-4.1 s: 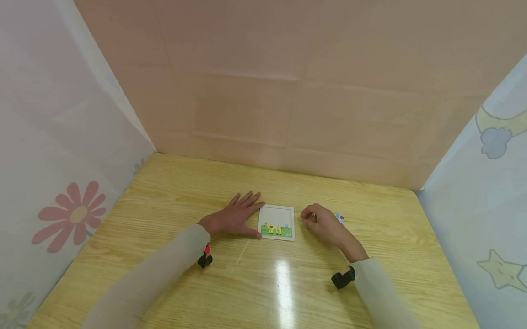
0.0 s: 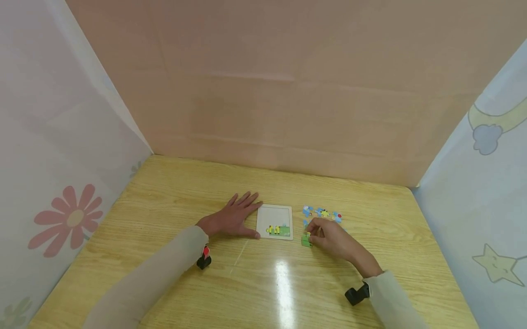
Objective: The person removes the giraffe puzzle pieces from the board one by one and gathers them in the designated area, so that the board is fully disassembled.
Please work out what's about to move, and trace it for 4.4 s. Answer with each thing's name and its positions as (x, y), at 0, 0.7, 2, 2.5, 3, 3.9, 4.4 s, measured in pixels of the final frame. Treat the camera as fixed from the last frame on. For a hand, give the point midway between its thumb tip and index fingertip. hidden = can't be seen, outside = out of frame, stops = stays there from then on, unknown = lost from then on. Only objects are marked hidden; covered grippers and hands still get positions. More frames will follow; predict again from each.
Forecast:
yellow and green giraffe legs puzzle piece: (273, 230) (273, 230) (273, 230) (275, 231) (287, 232) (324, 242) (324, 243)
right hand: (313, 239) (302, 234) (279, 235) (283, 237) (297, 235) (332, 242) (332, 244)

